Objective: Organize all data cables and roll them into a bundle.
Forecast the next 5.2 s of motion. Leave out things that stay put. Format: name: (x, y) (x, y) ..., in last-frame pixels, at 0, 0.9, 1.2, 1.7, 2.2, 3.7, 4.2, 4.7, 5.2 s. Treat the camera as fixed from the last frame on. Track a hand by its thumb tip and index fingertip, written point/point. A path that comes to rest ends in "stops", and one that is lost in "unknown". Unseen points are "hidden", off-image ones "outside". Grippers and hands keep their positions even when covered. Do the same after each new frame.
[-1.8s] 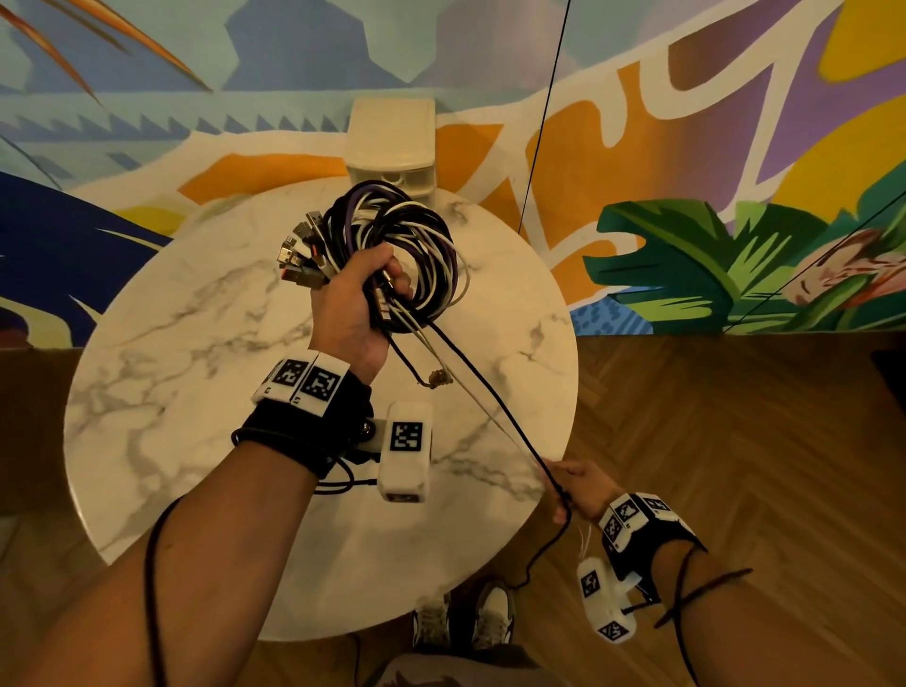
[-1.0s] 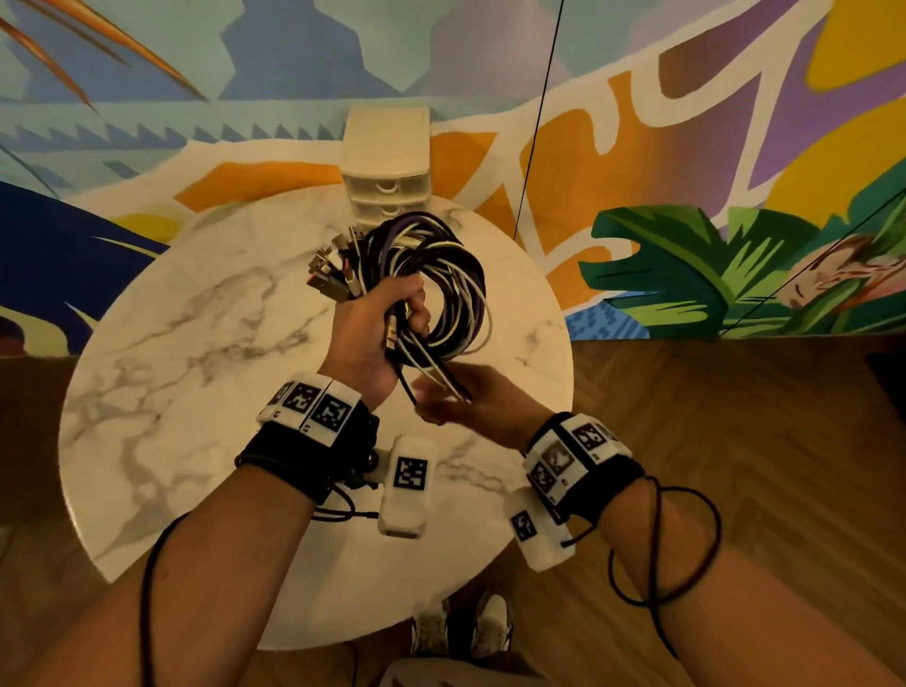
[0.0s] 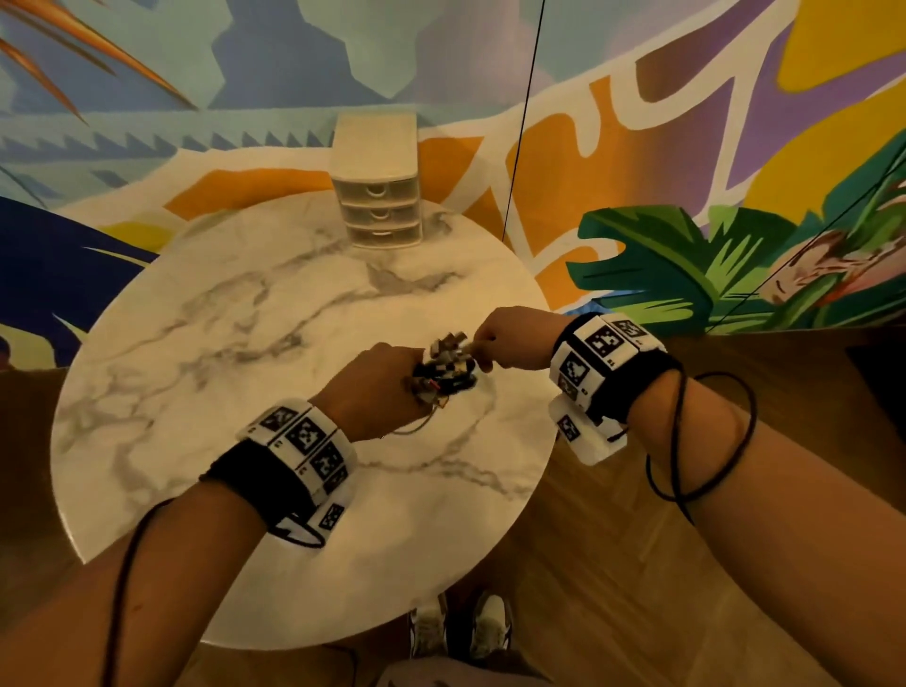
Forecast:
bundle of black and white data cables: (444, 371) (401, 327) (388, 319) (412, 347) (473, 395) (438, 353) (431, 343) (428, 327) (432, 327)
left hand: (430, 394)/(429, 391) (394, 311)/(411, 321) (398, 316)/(398, 323) (413, 349)/(405, 355) (456, 430)/(466, 421) (433, 345)/(431, 340) (430, 340)/(420, 367) (433, 327)/(437, 324) (441, 333)/(439, 310)
right hand: (468, 345)/(489, 371) (396, 372)/(391, 429) (383, 428)/(365, 453) (450, 389)/(443, 361) (497, 380)/(502, 389) (463, 413)/(478, 439) (504, 370)/(509, 386) (486, 335)/(471, 353) (475, 319)/(458, 331)

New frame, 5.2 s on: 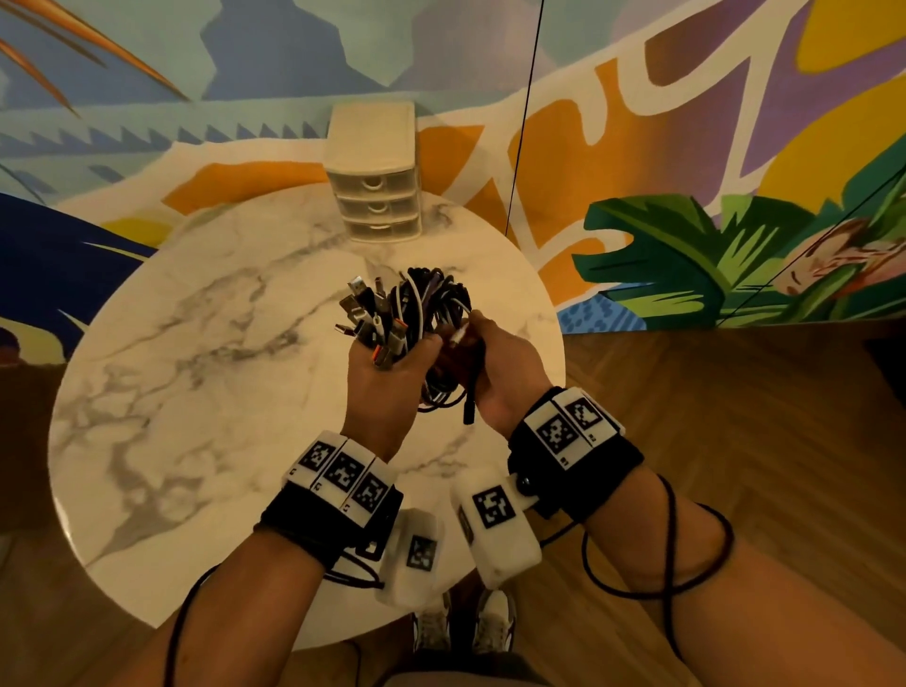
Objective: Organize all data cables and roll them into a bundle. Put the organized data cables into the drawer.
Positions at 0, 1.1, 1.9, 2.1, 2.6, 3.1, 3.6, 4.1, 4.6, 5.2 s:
bundle of black and white data cables: (423, 329) (433, 349) (428, 349) (388, 337) (266, 277) (274, 275) (338, 253) (382, 263) (388, 275) (385, 277)
translucent plastic drawer: (382, 228) (382, 228) (382, 228) (382, 228) (382, 228) (371, 219) (381, 248) (376, 248) (330, 207) (330, 207)
left hand: (432, 334)/(431, 310) (424, 346)/(436, 337) (426, 361)/(427, 336) (388, 349)/(387, 322) (266, 286)/(266, 270) (270, 281)/(273, 268) (333, 257)/(335, 251) (378, 256)/(377, 256) (378, 257)/(364, 252) (388, 255)/(378, 249)
right hand: (469, 319)/(451, 332) (433, 331)/(442, 312) (425, 333)/(445, 314) (399, 299)/(408, 298) (368, 269)/(364, 240) (376, 258)/(380, 237) (382, 330)/(381, 307) (381, 338)/(374, 315) (351, 249)/(349, 241) (367, 244)/(369, 247)

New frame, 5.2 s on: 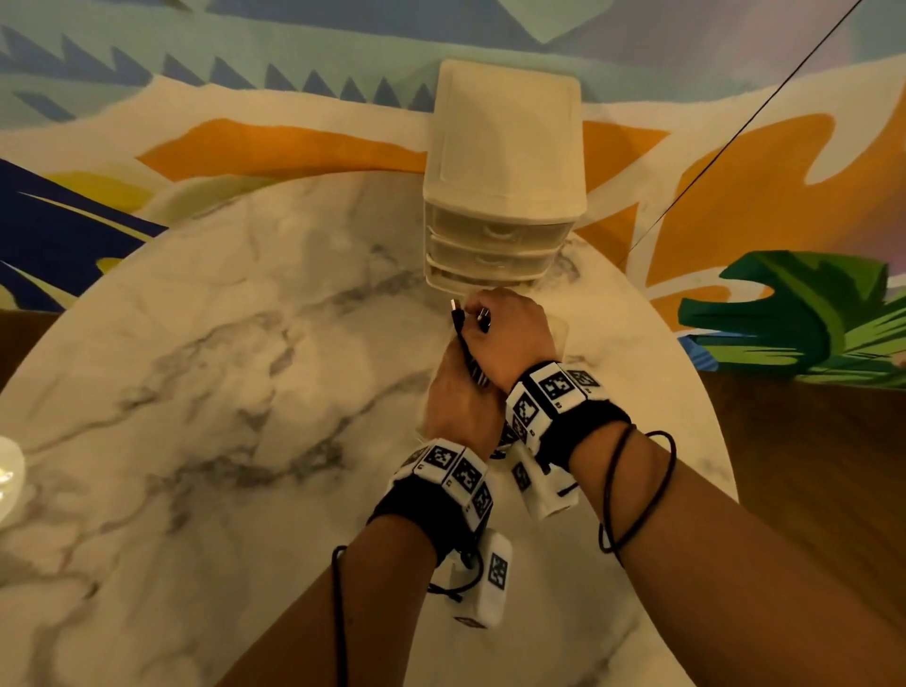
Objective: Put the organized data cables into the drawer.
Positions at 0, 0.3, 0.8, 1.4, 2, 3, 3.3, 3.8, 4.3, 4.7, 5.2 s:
bundle of black and white data cables: (490, 380) (499, 391) (506, 398) (511, 413) (522, 410) (525, 427) (524, 427) (530, 432) (516, 389) (483, 354) (484, 358)
translucent plastic drawer: (495, 385) (495, 385) (495, 385) (495, 385) (495, 385) (495, 385) (495, 385) (495, 385) (540, 417) (496, 367) (498, 362)
left hand: (505, 354)/(482, 329) (508, 352)/(487, 320) (509, 367)/(482, 334) (515, 401)/(495, 362) (521, 393)/(498, 342) (522, 402)/(510, 359) (520, 405)/(511, 356) (530, 407)/(520, 367) (493, 370)/(475, 336) (459, 343)/(439, 309) (460, 344)/(437, 313)
right hand: (466, 318)/(465, 317) (469, 322)/(463, 295) (481, 318)/(491, 317) (502, 322)/(509, 341) (514, 353)/(515, 332) (509, 366)/(529, 380) (510, 368)/(528, 369) (522, 377)/(527, 371) (534, 413)/(553, 404) (503, 373)/(504, 355) (510, 371)/(507, 352)

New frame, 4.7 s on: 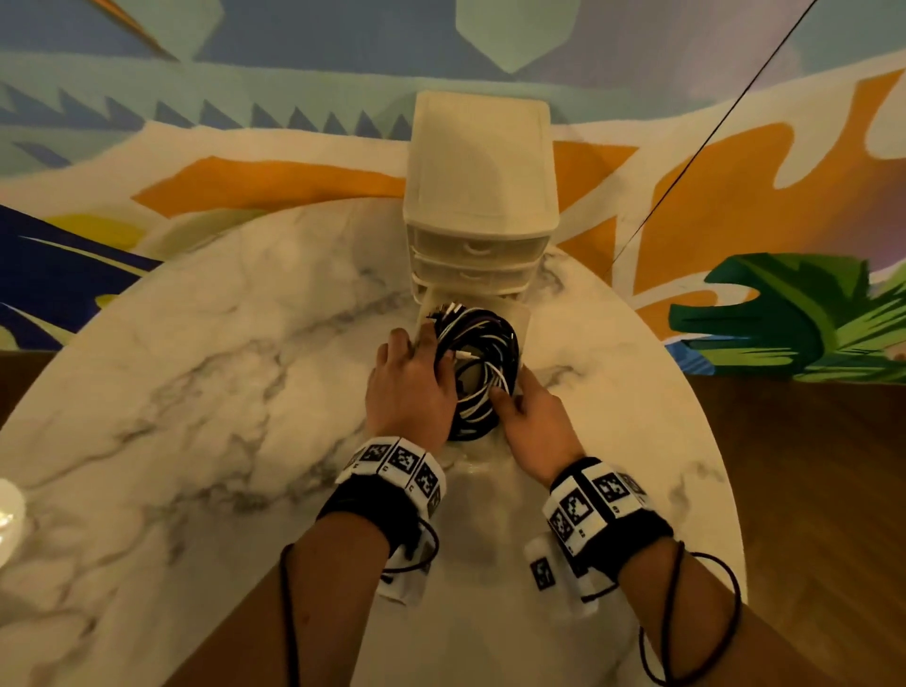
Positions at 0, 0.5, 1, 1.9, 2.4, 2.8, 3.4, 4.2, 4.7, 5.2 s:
bundle of black and white data cables: (471, 368) (473, 371) (472, 362) (477, 357) (470, 346) (468, 342) (469, 336) (468, 326) (474, 315) (472, 302)
translucent plastic drawer: (473, 377) (474, 374) (476, 365) (484, 354) (478, 343) (471, 334) (469, 332) (456, 320) (463, 317) (463, 302)
left hand: (447, 358)/(427, 326) (449, 359)/(425, 331) (449, 350)/(426, 322) (469, 354)/(452, 301) (472, 342)/(460, 287) (482, 361)/(465, 315) (479, 363)/(474, 365) (483, 368)/(474, 321) (453, 357)/(461, 312) (442, 327)/(440, 313)
right hand: (492, 385)/(493, 368) (499, 383)/(496, 364) (499, 370)/(495, 352) (448, 439)/(474, 319) (455, 433)/(466, 313) (452, 428)/(467, 312) (447, 421)/(471, 310) (456, 385)/(471, 307) (491, 363)/(495, 328) (495, 334)/(495, 317)

